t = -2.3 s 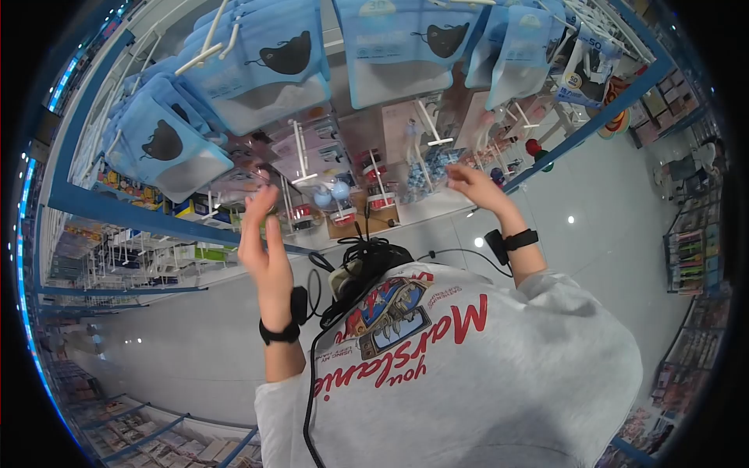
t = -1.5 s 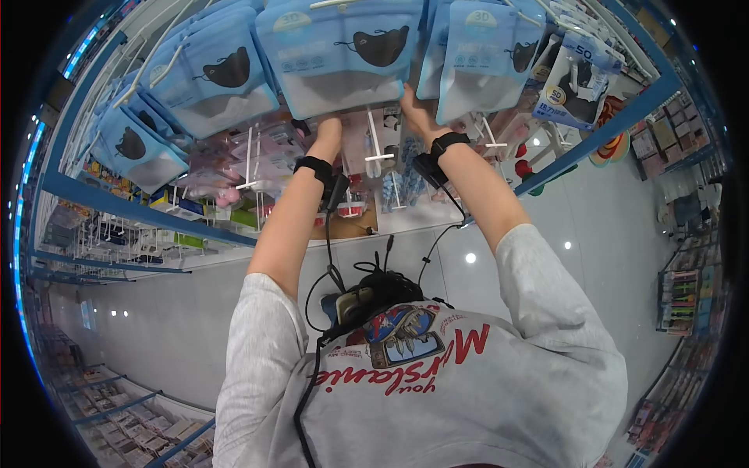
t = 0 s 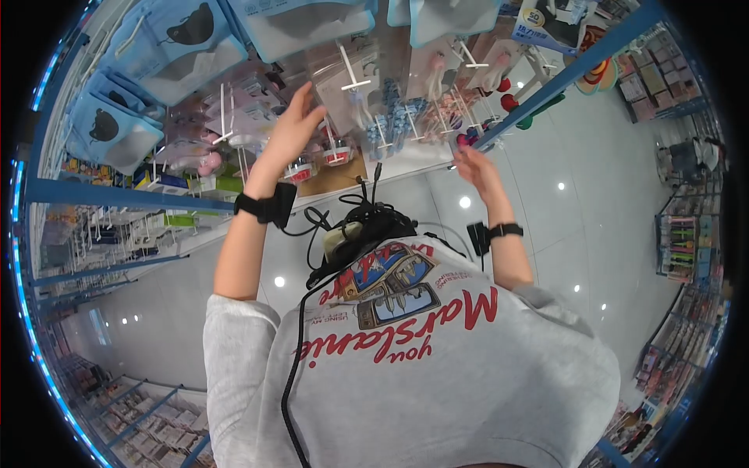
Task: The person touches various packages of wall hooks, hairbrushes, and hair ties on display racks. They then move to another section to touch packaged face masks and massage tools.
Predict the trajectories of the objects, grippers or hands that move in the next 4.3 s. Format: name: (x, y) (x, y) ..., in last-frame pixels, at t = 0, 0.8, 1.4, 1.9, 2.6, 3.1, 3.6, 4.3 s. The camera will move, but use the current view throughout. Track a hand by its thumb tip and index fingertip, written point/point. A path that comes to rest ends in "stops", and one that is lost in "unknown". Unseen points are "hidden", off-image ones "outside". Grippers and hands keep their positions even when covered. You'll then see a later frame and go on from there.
left hand: (321, 106)/(309, 86) (392, 125)/(390, 128) (367, 176)/(357, 178) (355, 214)/(351, 217) (363, 214)/(359, 216) (362, 208)/(359, 211) (341, 214)/(342, 214) (330, 215)/(330, 215)
right hand: (468, 153)/(460, 147) (461, 134)/(464, 121) (421, 89)/(429, 73) (408, 77)/(416, 68) (412, 98)/(413, 98) (420, 112)/(418, 99) (402, 101)/(407, 97) (384, 97)/(390, 91)

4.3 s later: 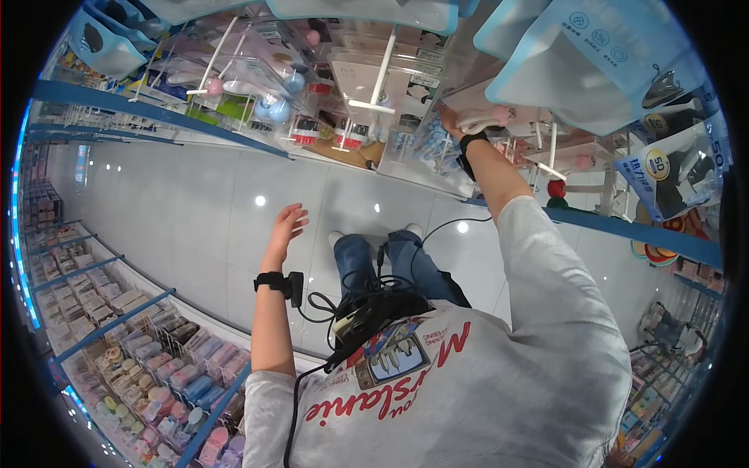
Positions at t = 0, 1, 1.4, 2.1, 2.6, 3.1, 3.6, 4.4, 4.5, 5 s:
clear packet of small blue items: hidden hidden hidden hidden hidden (461, 150) (468, 147) (450, 163) (447, 165) (450, 178)
left hand: (299, 209)/(302, 205) (295, 219)/(299, 215) (288, 216)/(294, 211) (287, 221)/(294, 217) (291, 225)/(298, 222) (289, 221)/(296, 218) (303, 213)/(310, 210) (384, 206)/(388, 199) (401, 206)/(405, 197) (436, 184)/(444, 156)
right hand: (437, 105)/(448, 102) (436, 116)/(447, 103) (455, 141)/(458, 126) (456, 125)/(457, 125) (457, 123)/(461, 118) (452, 149)/(453, 138) (449, 160)/(448, 156) (455, 176)/(456, 171) (454, 178)/(455, 174) (443, 191)/(442, 184)

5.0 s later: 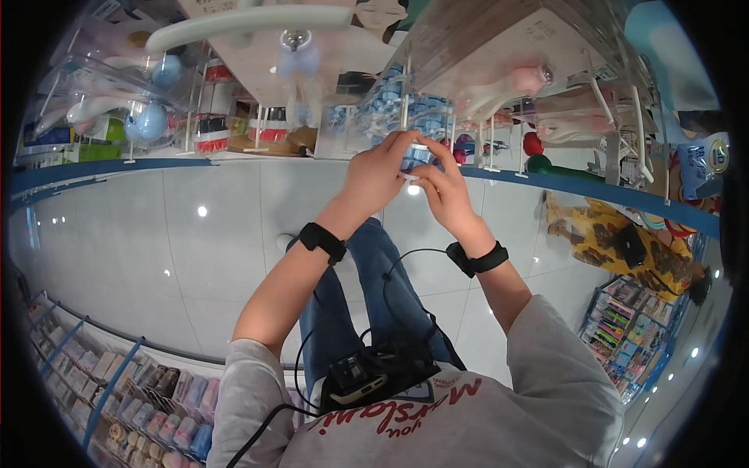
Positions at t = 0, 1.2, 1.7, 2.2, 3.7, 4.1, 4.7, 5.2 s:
clear packet of small blue items: (414, 156) (384, 170) (389, 132) (389, 120) (417, 123) (417, 123) (417, 123) hidden
left hand: (404, 173)/(412, 131) (394, 179)/(387, 151) (391, 143)/(395, 115) (387, 134)/(387, 106) (184, 270)/(172, 237) (134, 189)/(137, 168) (206, 134)/(221, 83) (508, 164)/(512, 139)
right hand: (416, 182)/(415, 173) (406, 179)/(407, 171) (404, 148)/(404, 140) (399, 142)/(407, 125) (484, 105)/(489, 97) (425, 107)/(429, 102) (440, 193)/(445, 183) (489, 273)/(493, 261)

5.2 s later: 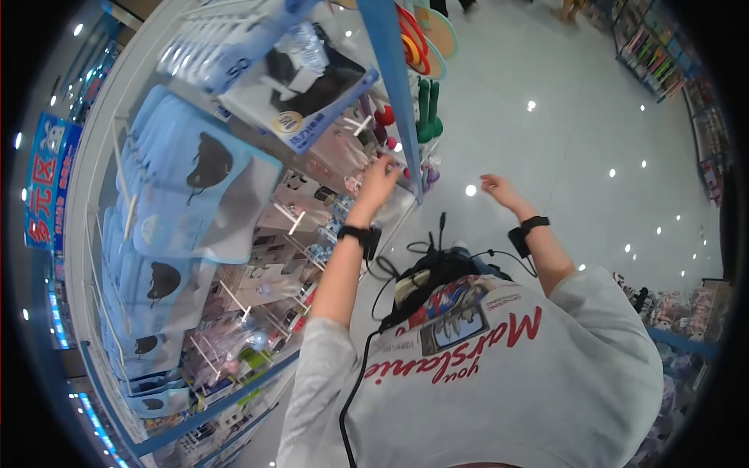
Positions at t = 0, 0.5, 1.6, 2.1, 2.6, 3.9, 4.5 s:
left hand: (396, 169)/(389, 158) (352, 142)/(341, 138) (346, 144)/(338, 146) (362, 150)/(354, 152) (363, 161)/(357, 163) (319, 173)/(315, 174) (353, 184)/(346, 181)
right hand: (483, 186)/(482, 178) (538, 229)/(538, 223) (533, 270)/(534, 265) (539, 252)/(540, 246) (539, 254)/(540, 248) (533, 278)/(532, 275) (541, 274)/(541, 271)

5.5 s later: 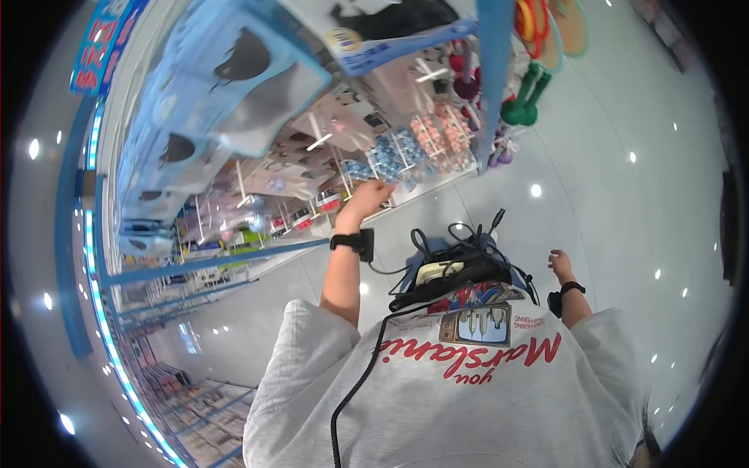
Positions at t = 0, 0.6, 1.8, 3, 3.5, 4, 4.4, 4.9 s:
left hand: (392, 187)/(386, 191) (312, 240)/(308, 234) (317, 306)/(311, 307) (350, 311)/(347, 312) (357, 313)/(356, 314) (341, 318)/(339, 318) (321, 342)/(319, 340) (292, 348)/(292, 346)
right hand: (549, 257)/(550, 251) (501, 189)/(501, 178) (413, 147)/(411, 133) (380, 131)/(374, 119) (373, 128)/(372, 128) (375, 130)/(375, 121) (376, 152)/(380, 139) (348, 187)/(336, 177)

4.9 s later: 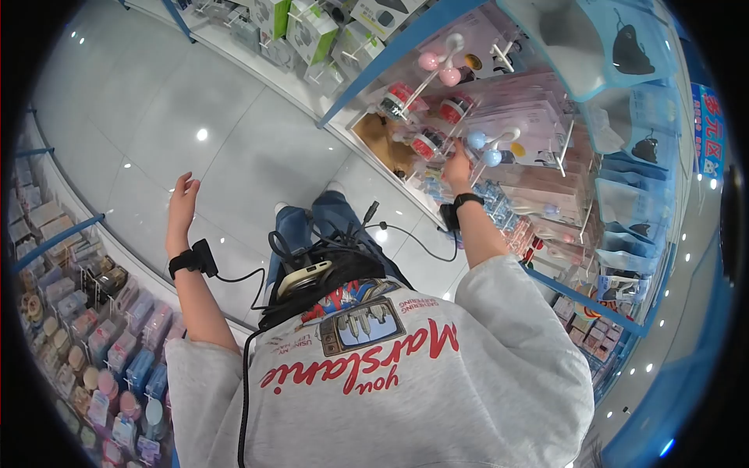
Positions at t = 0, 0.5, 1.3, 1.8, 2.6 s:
left hand: (196, 182)/(190, 173) (228, 164)/(220, 157) (250, 153)/(238, 144) unknown
right hand: (452, 157)/(455, 139) (448, 146)/(444, 134) (477, 154)/(476, 146) (468, 134)/(467, 128) (463, 139)/(465, 134)

